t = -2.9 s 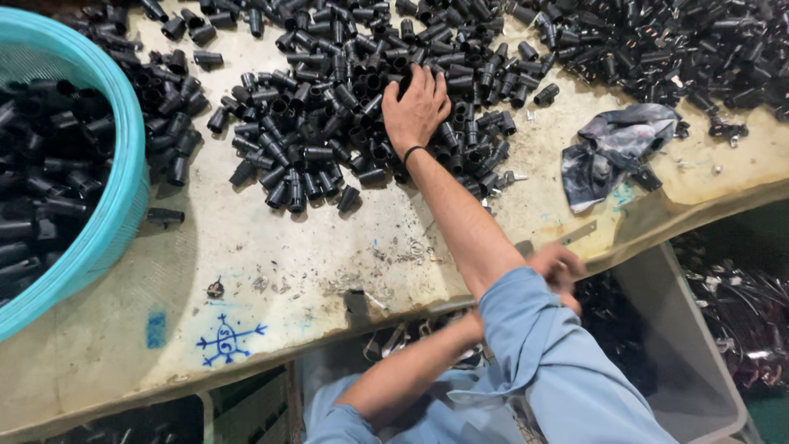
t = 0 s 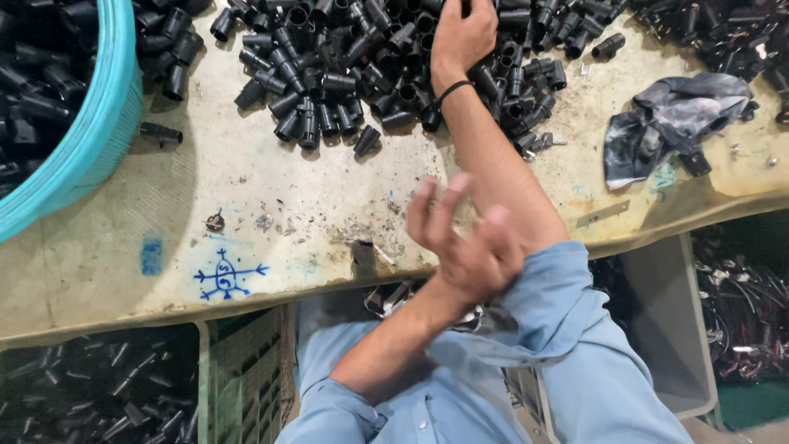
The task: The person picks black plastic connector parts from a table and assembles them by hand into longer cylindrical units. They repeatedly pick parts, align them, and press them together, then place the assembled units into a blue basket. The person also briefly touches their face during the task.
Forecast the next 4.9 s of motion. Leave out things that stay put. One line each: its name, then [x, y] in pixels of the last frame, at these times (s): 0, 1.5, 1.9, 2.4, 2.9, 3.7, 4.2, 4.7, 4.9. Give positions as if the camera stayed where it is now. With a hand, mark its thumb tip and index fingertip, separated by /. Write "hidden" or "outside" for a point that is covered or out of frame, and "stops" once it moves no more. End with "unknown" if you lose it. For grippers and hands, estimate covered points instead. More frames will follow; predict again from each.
left hand: [488, 219]/[504, 213] outside outside outside stops

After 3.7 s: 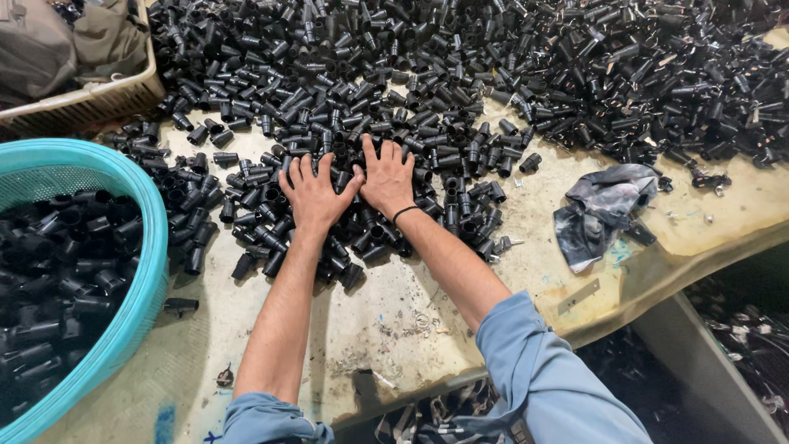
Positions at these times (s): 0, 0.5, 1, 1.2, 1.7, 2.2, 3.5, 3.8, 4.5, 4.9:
left hand: [366, 169]/[330, 143] [366, 170]/[330, 143] [366, 170]/[329, 143] [366, 169]/[330, 143] [365, 171]/[330, 145] [365, 172]/[329, 147] [364, 171]/[329, 146] [365, 170]/[329, 145] [364, 175]/[329, 150] [363, 186]/[331, 160]

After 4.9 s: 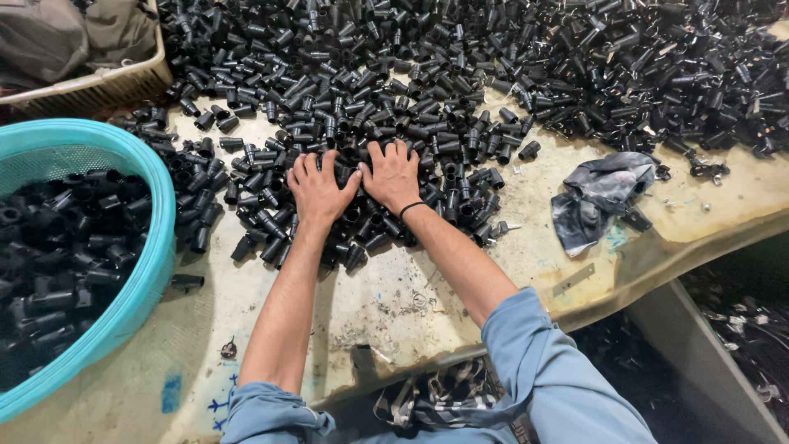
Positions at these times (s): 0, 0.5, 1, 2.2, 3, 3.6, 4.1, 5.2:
black plastic connector shell: hidden hidden hidden [366, 355] [359, 356] [367, 356] [350, 360] [305, 367]
black plastic connector shell: hidden hidden [386, 191] [409, 332] [406, 350] [396, 359] [374, 367] [326, 369]
left hand: [365, 166]/[334, 140] [361, 187]/[339, 163] [346, 209]/[333, 185] [374, 361]/[367, 345] [344, 358]/[362, 349] [367, 356]/[380, 340] [342, 357]/[368, 353] [283, 370]/[310, 360]
right hand: [357, 163]/[369, 141] [355, 183]/[363, 159] [384, 203]/[384, 181] [420, 333]/[410, 314] [403, 363]/[419, 335] [398, 371]/[412, 352] [384, 378]/[385, 380] [389, 361]/[397, 345]

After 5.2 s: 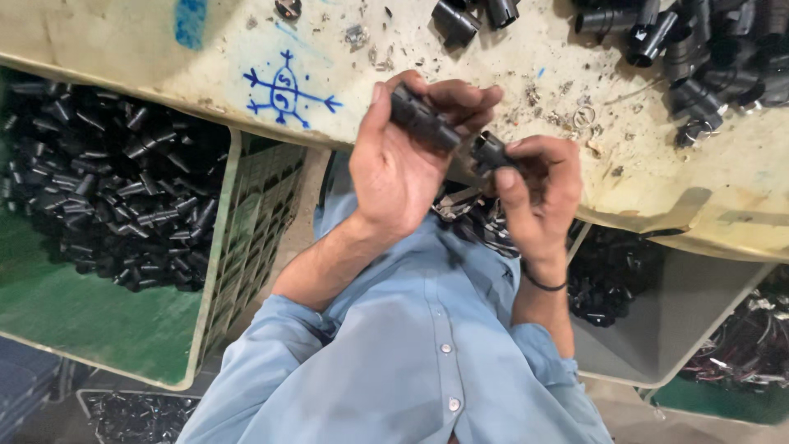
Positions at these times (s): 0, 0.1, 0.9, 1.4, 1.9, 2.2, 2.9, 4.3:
black plastic connector shell: [408, 109] [423, 114] [365, 116] [314, 99] [325, 73] [349, 70] [396, 112] [354, 94]
black plastic connector shell: [436, 132] [451, 137] [384, 142] [332, 121] [346, 105] [374, 97] [424, 128] [374, 120]
black plastic connector shell: [492, 154] [486, 157] [410, 168] [357, 153] [368, 135] [398, 119] [450, 146] [394, 153]
black plastic connector shell: hidden hidden outside outside [573, 165] hidden hidden hidden
black plastic connector shell: hidden hidden hidden hidden hidden hidden [663, 87] [410, 175]
left hand: [373, 88]/[421, 104] [387, 92]/[435, 108] [331, 92]/[376, 103] [281, 73]/[332, 93] [288, 48]/[349, 59] [309, 47]/[368, 47] [364, 88]/[419, 94] [319, 74]/[379, 98]
right hand: [508, 167]/[527, 150] [494, 176]/[513, 158] [415, 178]/[431, 157] [441, 74]/[457, 35] [556, 160]/[558, 149] [706, 275]/[717, 273] [640, 93]/[683, 59] [608, 106]/[641, 84]

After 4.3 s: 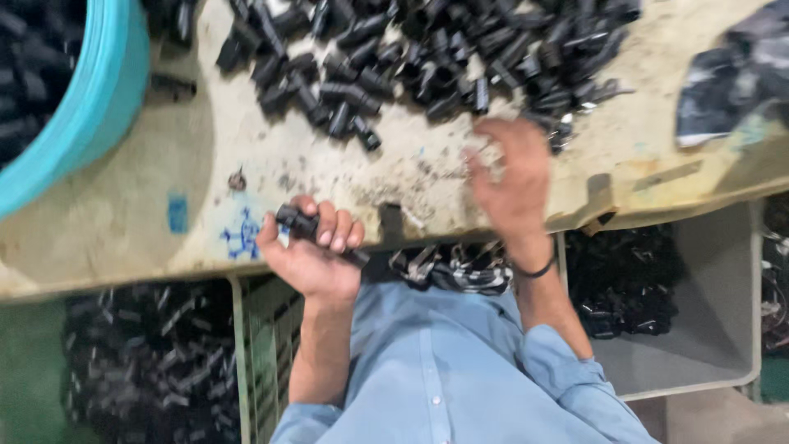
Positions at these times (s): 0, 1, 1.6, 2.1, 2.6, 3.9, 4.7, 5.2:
black plastic connector shell: [292, 220] [317, 239] [330, 241] [311, 243] [280, 248] [313, 238] [321, 241] [132, 379]
black plastic connector shell: [313, 231] [339, 242] [352, 244] [333, 254] [301, 257] [337, 245] [347, 249] [167, 367]
black plastic connector shell: [337, 247] [362, 246] [373, 246] [350, 263] [321, 265] [357, 252] [368, 257] [199, 359]
black plastic connector shell: [355, 258] [382, 248] [392, 247] [368, 273] [343, 273] [379, 258] [386, 264] [234, 349]
black plastic connector shell: hidden [452, 224] [438, 252] [391, 286] [365, 279] [407, 265] [411, 271] [260, 338]
black plastic connector shell: hidden hidden hidden hidden hidden [437, 272] [425, 274] [284, 330]
left hand: [264, 217]/[310, 216] [291, 244]/[334, 236] [302, 243]/[348, 239] [278, 250]/[337, 249] [247, 252]/[302, 249] [282, 243]/[340, 223] [289, 248]/[358, 230] [93, 384]/[153, 346]
right hand: [468, 155]/[476, 135] [460, 230]/[465, 202] [443, 258]/[452, 243] [395, 285]/[409, 285] [371, 154]/[370, 142] [418, 285]/[440, 246] [438, 245]/[424, 233] [292, 337]/[280, 296]

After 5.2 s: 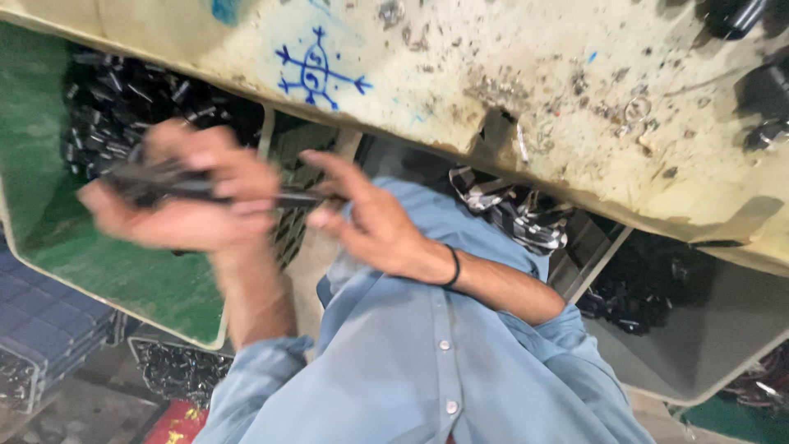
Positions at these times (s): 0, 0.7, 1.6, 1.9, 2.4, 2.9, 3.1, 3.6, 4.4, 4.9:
black plastic connector shell: hidden hidden outside outside outside [501, 82] [479, 81] [442, 51] [479, 71] [454, 62]
black plastic connector shell: hidden hidden [555, 19] [584, 59] [587, 43] [532, 86] [526, 88] [488, 52] [512, 81] [496, 67]
black plastic connector shell: hidden hidden outside outside outside outside outside outside [539, 90] [532, 78]
left hand: [88, 170]/[163, 157] outside unknown
right hand: [324, 216]/[322, 161] outside [548, 36]/outside [566, 45]/[596, 6] [568, 66]/[609, 29] [540, 82]/[541, 77] [553, 63]/[551, 53] outside [557, 94]/[568, 67] outside

